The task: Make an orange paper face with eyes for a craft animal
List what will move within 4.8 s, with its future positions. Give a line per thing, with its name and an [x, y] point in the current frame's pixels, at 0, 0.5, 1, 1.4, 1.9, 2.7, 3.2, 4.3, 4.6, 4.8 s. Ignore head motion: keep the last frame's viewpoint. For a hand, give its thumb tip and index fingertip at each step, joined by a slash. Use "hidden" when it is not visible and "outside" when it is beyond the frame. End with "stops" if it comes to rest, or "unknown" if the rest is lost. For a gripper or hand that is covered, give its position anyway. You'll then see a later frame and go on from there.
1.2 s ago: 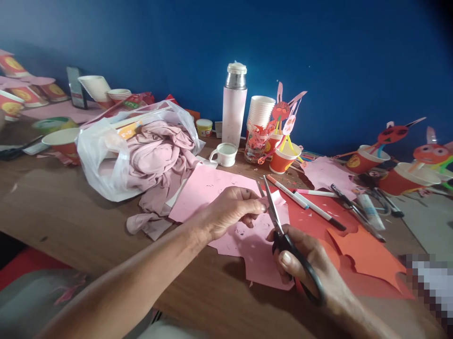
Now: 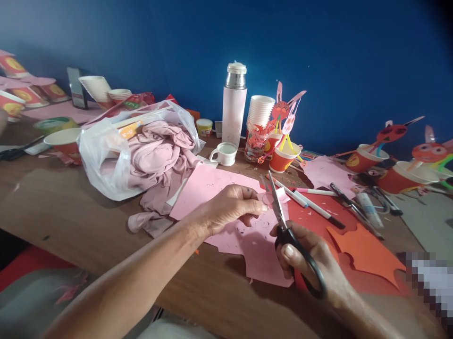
black-handled scissors: [284, 229] [282, 228] [280, 235] [278, 236] [280, 235] [279, 232] [278, 234] [281, 229] [279, 233] [279, 234]
small pink paper strip with a hole: [275, 197] [275, 198] [269, 201] [265, 203] [268, 202] [266, 200] [264, 201] [264, 194] [260, 196] [259, 198]
left hand: [269, 208]/[260, 211] [269, 203]/[260, 206] [259, 208]/[258, 209] [258, 207]/[258, 209] [259, 206]/[258, 209] [263, 203]/[259, 206] [259, 205]/[258, 205] [273, 201]/[265, 204] [262, 202]/[258, 203] [258, 204]/[257, 206]
right hand: [278, 247]/[273, 239] [276, 246]/[272, 238] [274, 257]/[269, 245] [272, 256]/[268, 247] [274, 256]/[271, 246] [271, 254]/[271, 245] [270, 257]/[270, 246] [273, 248]/[271, 239] [272, 252]/[269, 243] [272, 256]/[269, 245]

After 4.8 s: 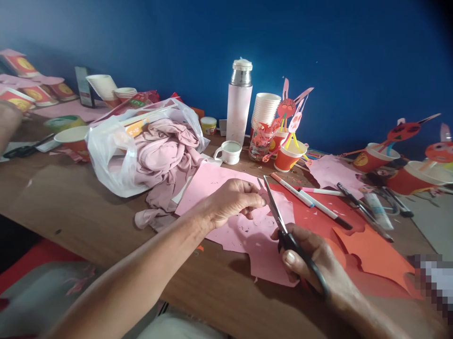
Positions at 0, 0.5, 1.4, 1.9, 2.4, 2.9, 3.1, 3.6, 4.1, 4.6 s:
right hand: [278, 256]/[274, 244] [278, 253]/[275, 243] [279, 246]/[277, 239] [276, 252]/[273, 239] [278, 254]/[274, 243] [276, 255]/[271, 244] [275, 256]/[270, 245] [279, 250]/[276, 241] [279, 248]/[274, 239] [276, 254]/[272, 242]

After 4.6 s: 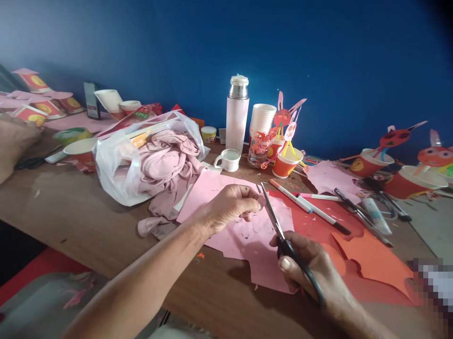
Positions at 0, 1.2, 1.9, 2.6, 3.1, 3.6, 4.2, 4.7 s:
black-handled scissors: [282, 240] [281, 245] [295, 237] [294, 232] [293, 229] [286, 233] [283, 235] [284, 237]
small pink paper strip with a hole: [262, 202] [255, 196] [270, 191] [280, 193] [276, 191] [276, 191] [267, 192] [266, 200]
left hand: [262, 208]/[260, 205] [254, 211]/[256, 212] [270, 195]/[266, 185] [280, 214]/[285, 216] [279, 206]/[281, 200] [279, 194]/[273, 197] [268, 200]/[268, 202] [269, 200]/[268, 204]
right hand: [274, 260]/[271, 248] [270, 266]/[267, 253] [291, 252]/[277, 243] unknown

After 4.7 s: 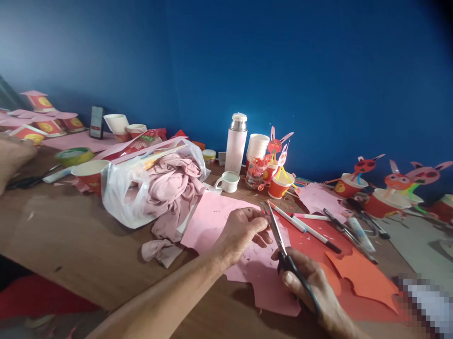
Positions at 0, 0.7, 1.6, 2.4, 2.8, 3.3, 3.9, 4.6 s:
black-handled scissors: [285, 256] [286, 256] [286, 255] [284, 259] [285, 259] [285, 259] [284, 259] [293, 246]
small pink paper strip with a hole: [268, 221] [267, 225] [267, 222] [263, 220] [262, 221] [261, 222] [259, 220] [258, 227]
left hand: [270, 221]/[269, 224] [266, 222]/[268, 225] [269, 225]/[267, 226] [260, 226]/[262, 226] [260, 224]/[261, 224] [258, 224]/[259, 224] [256, 223]/[257, 224] [256, 219]/[261, 225]
right hand: [281, 273]/[272, 262] [283, 273]/[273, 263] [281, 274]/[274, 263] [280, 274]/[276, 274] [281, 275]/[277, 278] [281, 274]/[270, 267] [277, 277]/[272, 269] [284, 257]/[281, 253]

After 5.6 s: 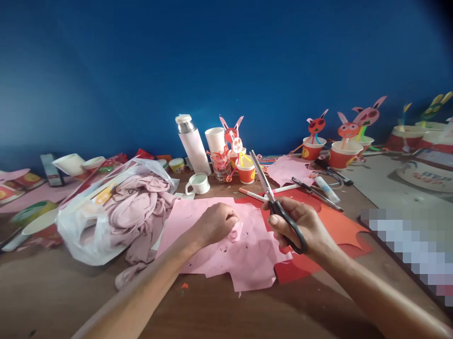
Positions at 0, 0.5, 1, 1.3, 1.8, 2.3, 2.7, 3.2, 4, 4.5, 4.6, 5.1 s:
black-handled scissors: [273, 202] [296, 188] [294, 189] [284, 195] [275, 201] [269, 207] [266, 213] [260, 217] [266, 216] [246, 226] stops
small pink paper strip with a hole: [236, 231] [236, 231] [236, 231] [236, 231] [238, 218] [250, 222] [251, 231] [249, 237] [250, 232] [216, 194] [217, 194] [228, 202]
left hand: [235, 223]/[231, 234] [250, 235]/[247, 243] [243, 206]/[247, 212] [229, 223]/[226, 230] [235, 219]/[232, 226] [252, 221]/[244, 229] [249, 223]/[247, 230] [248, 231]/[243, 232] [248, 235]/[241, 239] [220, 201]/[218, 208] [221, 202]/[219, 209] [228, 214]/[227, 218]
right hand: [263, 217]/[262, 212] [282, 203]/[280, 194] [282, 204]/[280, 196] [274, 211]/[274, 203] [269, 215]/[263, 205] [254, 226]/[255, 211] [254, 234]/[254, 219] [252, 239]/[251, 222] [256, 231]/[256, 216] [242, 248]/[242, 236] [241, 248]/[241, 237] [241, 249]/[241, 240]

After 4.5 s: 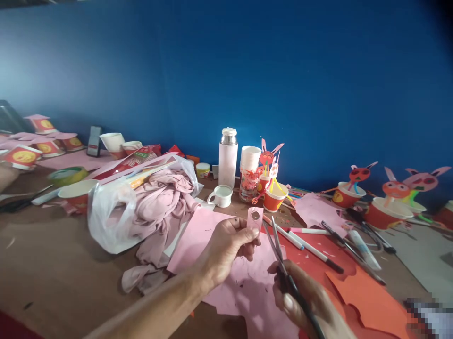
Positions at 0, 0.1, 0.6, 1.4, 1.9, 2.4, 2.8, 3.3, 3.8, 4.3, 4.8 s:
black-handled scissors: [282, 269] [282, 269] [280, 273] [280, 273] [280, 274] [281, 276] [282, 275] [281, 275] [281, 277] [281, 279] [283, 275]
small pink paper strip with a hole: [255, 220] [256, 221] [265, 232] [265, 235] [265, 235] [264, 236] [266, 235] [267, 234] [268, 236] [267, 237] [270, 234]
left hand: [263, 231]/[255, 237] [263, 232]/[256, 239] [266, 249]/[263, 252] [266, 253]/[267, 255] [266, 252]/[264, 254] [265, 251]/[264, 253] [268, 252]/[264, 252] [265, 246]/[263, 250] [263, 249]/[261, 253] [260, 250]/[259, 252] [267, 249]/[262, 252]

